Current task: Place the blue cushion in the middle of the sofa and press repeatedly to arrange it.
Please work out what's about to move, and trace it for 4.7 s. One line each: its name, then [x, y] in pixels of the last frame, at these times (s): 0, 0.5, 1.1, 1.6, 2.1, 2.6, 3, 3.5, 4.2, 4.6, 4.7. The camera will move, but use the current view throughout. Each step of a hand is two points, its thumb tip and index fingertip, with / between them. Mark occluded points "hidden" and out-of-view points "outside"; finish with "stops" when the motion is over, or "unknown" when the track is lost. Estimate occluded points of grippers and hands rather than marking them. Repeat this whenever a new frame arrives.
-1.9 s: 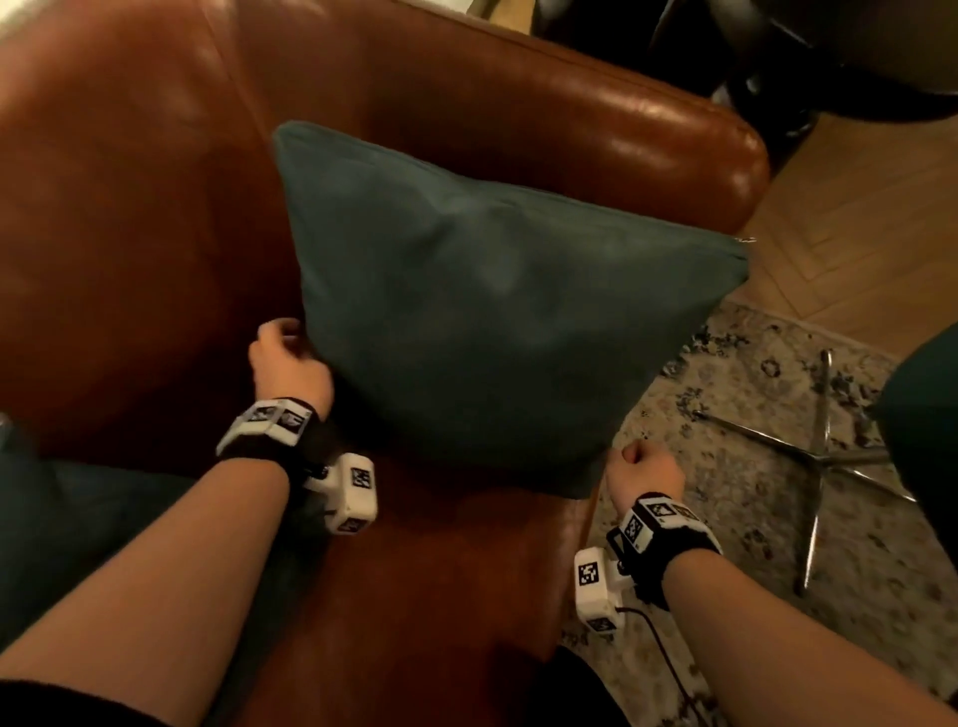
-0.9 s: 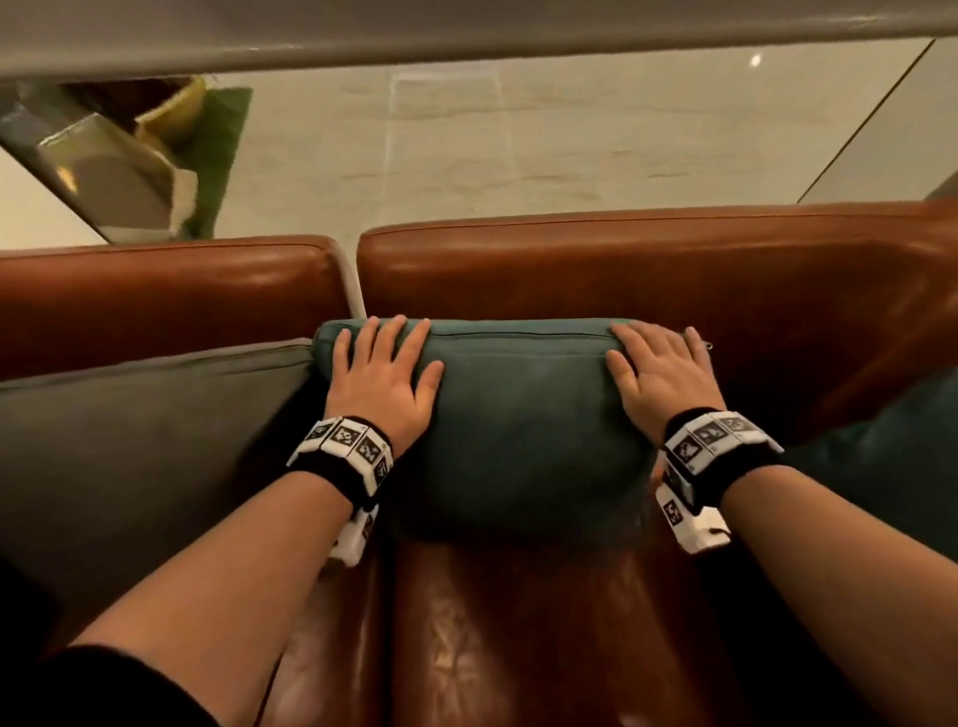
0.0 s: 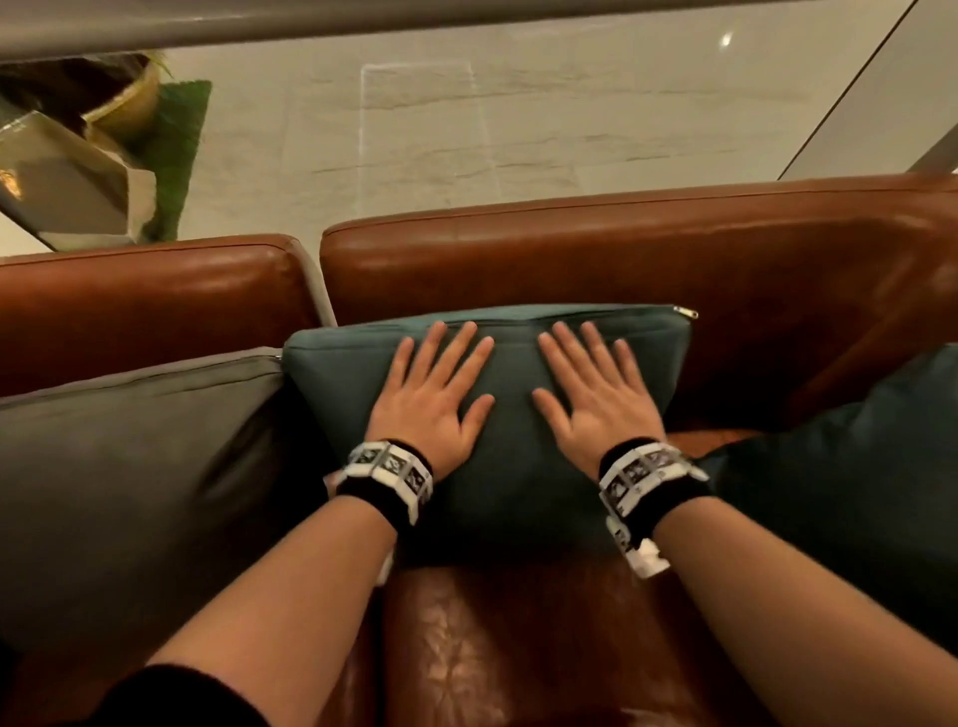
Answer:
blue-green zippered cushion: [501, 427] [513, 431] [518, 430] [533, 450] [533, 446] [520, 432] [532, 427] [524, 422] [517, 434] [519, 444] [523, 442]
left hand: [483, 399]/[478, 343] [363, 350]/[355, 347] [326, 398]/[338, 391] [360, 404]/[368, 410] [372, 443]/[377, 436] [358, 452]/[372, 446] [376, 475]/[371, 483] [392, 513]/[379, 524] [394, 536]/[381, 526] [512, 413]/[511, 360] [478, 396]/[468, 342]
right hand: [542, 393]/[550, 338] [673, 340]/[669, 340] [709, 347]/[693, 351] [688, 369]/[669, 368] [689, 409]/[694, 394] [685, 428]/[696, 407] [701, 439]/[716, 419] [685, 457]/[697, 440] [708, 460]/[709, 446] [556, 412]/[560, 354] [626, 379]/[641, 332]

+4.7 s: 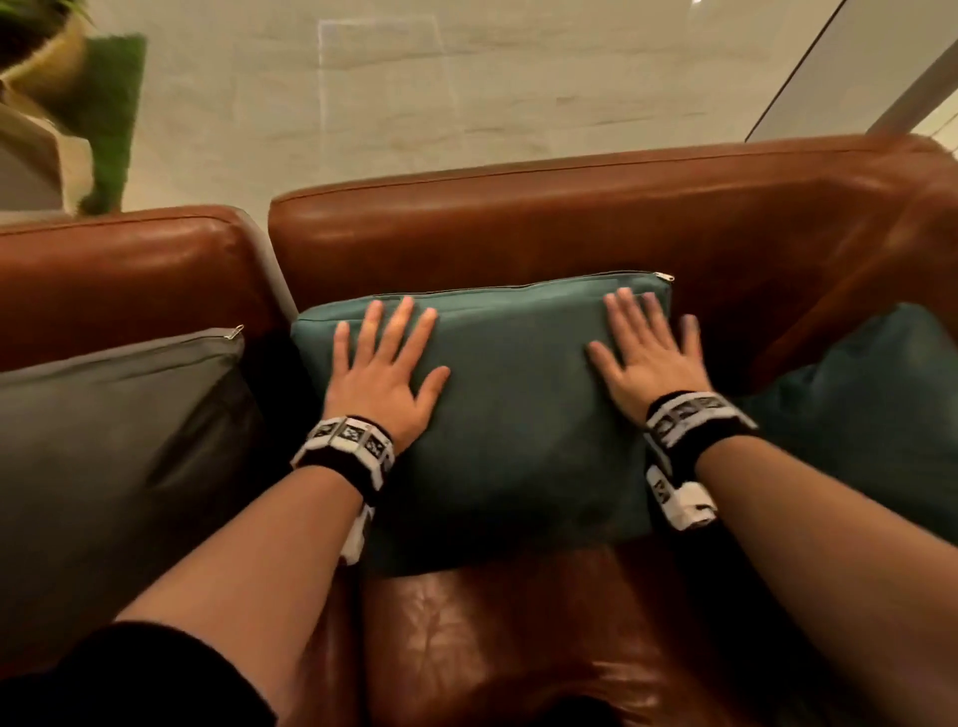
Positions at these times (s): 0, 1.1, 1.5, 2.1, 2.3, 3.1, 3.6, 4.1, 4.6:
blue-green zippered cushion: [497, 415] [498, 442] [486, 457] [497, 455] [501, 458] [508, 437] [503, 417] stops
left hand: [442, 372]/[431, 317] [469, 335]/[460, 332] [438, 363]/[422, 371] [323, 376]/[303, 353] [286, 390]/[271, 370] [309, 394]/[324, 390] [325, 408]/[333, 402] [338, 438]/[336, 439] [337, 468]/[333, 467]
right hand: [590, 350]/[605, 302] [520, 331]/[520, 310] [478, 353]/[474, 345] [682, 313]/[691, 305] [693, 369]/[674, 344] [688, 343]/[666, 349] [664, 362]/[659, 358] [661, 398]/[667, 378] [650, 423]/[660, 404]

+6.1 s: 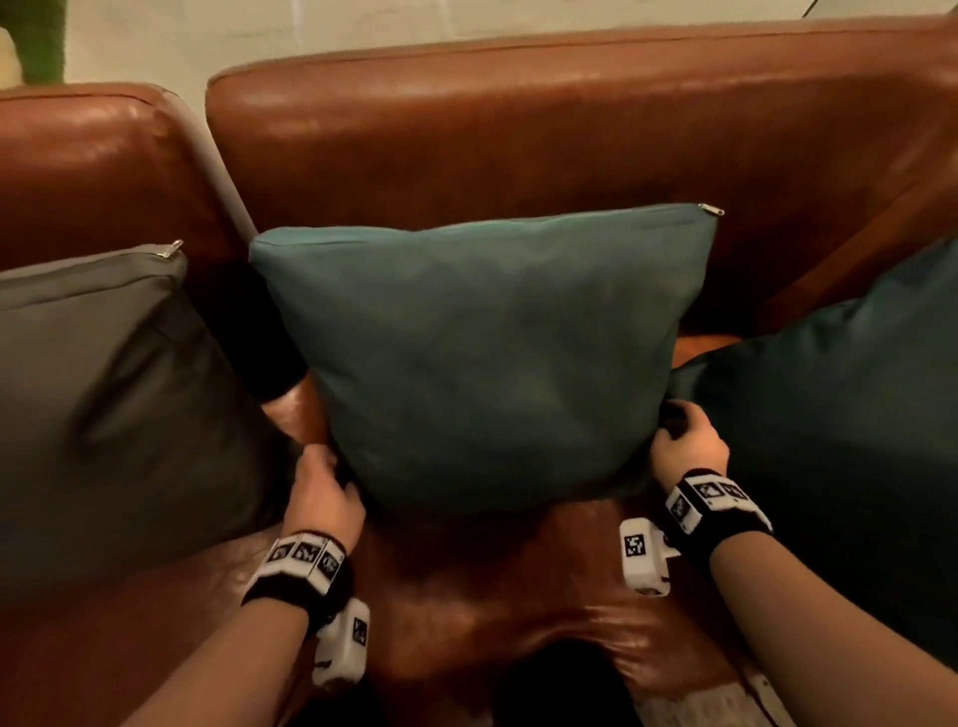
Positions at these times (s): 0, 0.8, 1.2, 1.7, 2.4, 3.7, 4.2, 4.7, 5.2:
blue-green zippered cushion: [494, 357] [497, 353] [508, 371] [488, 410] [482, 398] [483, 341] [482, 332] [481, 341] [488, 354]
left hand: [352, 484]/[336, 464] [478, 301]/[470, 233] [482, 236]/[466, 233] [333, 315]/[298, 328] [247, 347]/[226, 353] [305, 376]/[302, 381] [336, 417]/[325, 426] [353, 480]/[338, 488] [397, 422]/[375, 377]
right hand: [666, 427]/[672, 400] [637, 272]/[658, 222] [555, 238]/[550, 174] [641, 268]/[636, 270] [718, 246]/[732, 226] [658, 338]/[667, 321] [647, 367]/[660, 358] [640, 421]/[651, 408] [625, 327]/[635, 271]

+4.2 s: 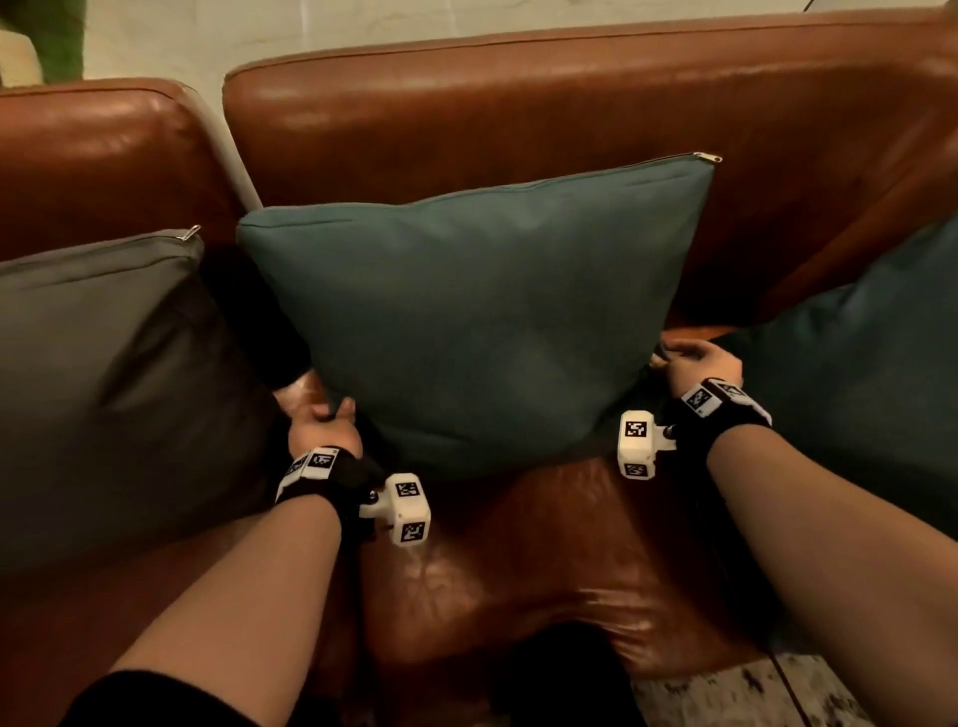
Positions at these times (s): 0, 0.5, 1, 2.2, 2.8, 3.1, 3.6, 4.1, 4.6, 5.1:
blue-green zippered cushion: [486, 318] [486, 327] [492, 330] [490, 335] [487, 323] [503, 327] [489, 337] [488, 340] [478, 336] [484, 331]
left hand: [345, 399]/[335, 408] [361, 461]/[346, 469] [404, 394]/[384, 351] [379, 261]/[355, 193] [452, 284]/[450, 221] [531, 346]/[541, 274] [453, 312]/[430, 238] [435, 276]/[421, 207] [421, 341]/[420, 275] [469, 427]/[455, 364]
right hand: [648, 351]/[662, 343] [642, 405]/[653, 392] [624, 301]/[634, 247] [602, 252]/[631, 192] [617, 337]/[656, 290] [605, 333]/[645, 264] [535, 303]/[536, 228] [537, 246]/[548, 180] [484, 395]/[477, 326] [534, 432]/[511, 380]

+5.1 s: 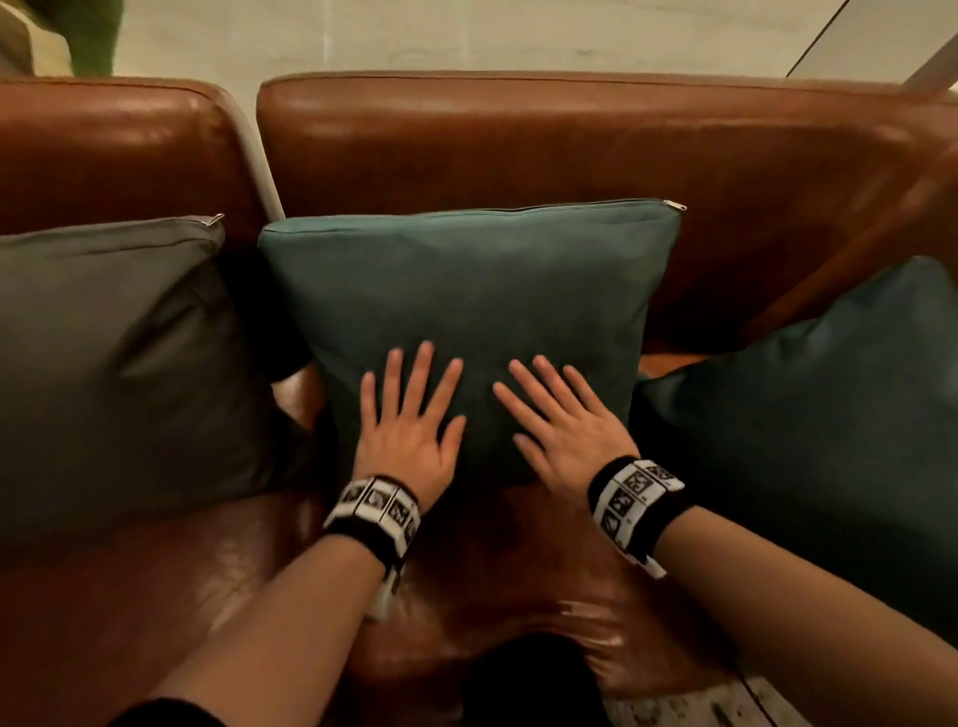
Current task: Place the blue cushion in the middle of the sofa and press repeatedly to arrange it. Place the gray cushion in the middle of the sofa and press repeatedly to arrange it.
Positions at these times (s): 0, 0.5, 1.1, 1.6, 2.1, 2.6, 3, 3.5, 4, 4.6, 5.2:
blue-green zippered cushion: [479, 337] [482, 341] [489, 350] [397, 332] stops
gray zippered cushion: [112, 375] [112, 375] [112, 375] [112, 375] [109, 364] [119, 387] [131, 387] [127, 384] [99, 395] [120, 391] [114, 392]
left hand: [458, 423]/[450, 362] [470, 342]/[463, 275] [382, 354]/[370, 313] outside outside outside outside outside outside outside outside
right hand: [520, 433]/[501, 381] [502, 314]/[502, 251] [623, 300]/[619, 265] outside outside [70, 249]/[92, 231] [214, 296]/[237, 278] [197, 251]/[208, 237] [180, 248]/[167, 233] [172, 228]/[201, 270] [182, 235]/[217, 243]

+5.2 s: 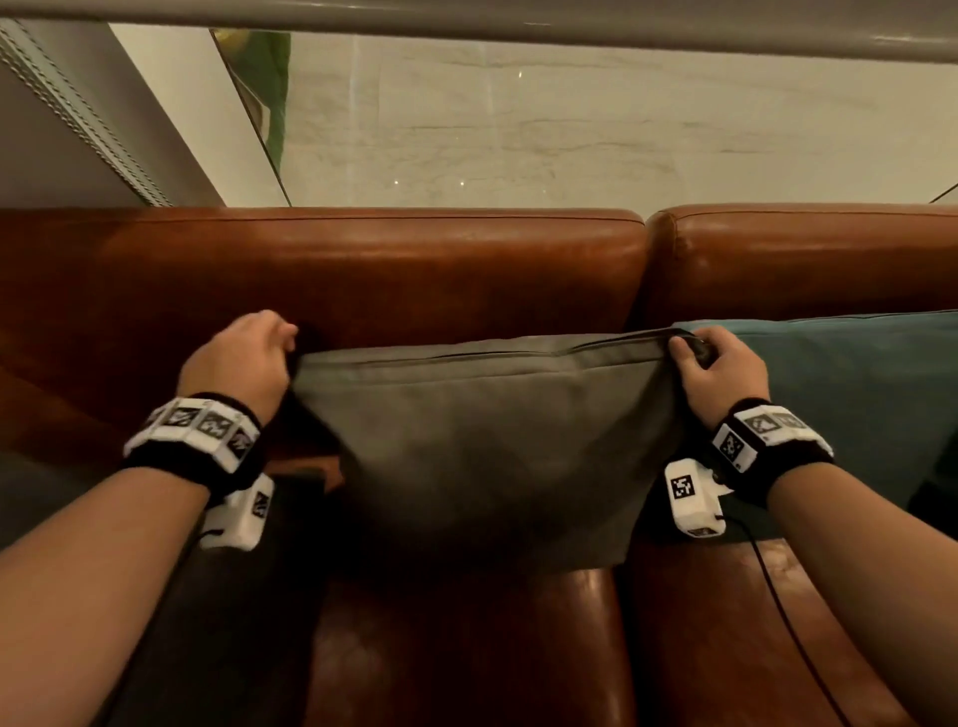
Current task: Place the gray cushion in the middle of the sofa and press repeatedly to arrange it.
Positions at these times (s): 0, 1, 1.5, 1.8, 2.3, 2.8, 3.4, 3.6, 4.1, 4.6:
gray zippered cushion: [486, 447] [484, 442] [505, 453] [507, 447] [485, 431] [477, 432] [473, 431] [476, 431] [478, 441] [479, 441]
left hand: [284, 331]/[289, 348] [323, 422]/[336, 404] [311, 432]/[299, 411] [311, 409]/[307, 405] [325, 434]/[322, 444] [334, 471]/[344, 469] [345, 543]/[356, 539] [339, 539]/[343, 534] [370, 546]/[362, 522] [330, 532]/[328, 540]
right hand: [673, 341]/[682, 345] [653, 405]/[644, 390] [662, 395]/[667, 378] [660, 387]/[661, 371] [623, 412]/[630, 403] [617, 449]/[626, 437] [610, 503]/[613, 488] [621, 499]/[628, 487] [614, 519]/[614, 507] [626, 516]/[628, 504]

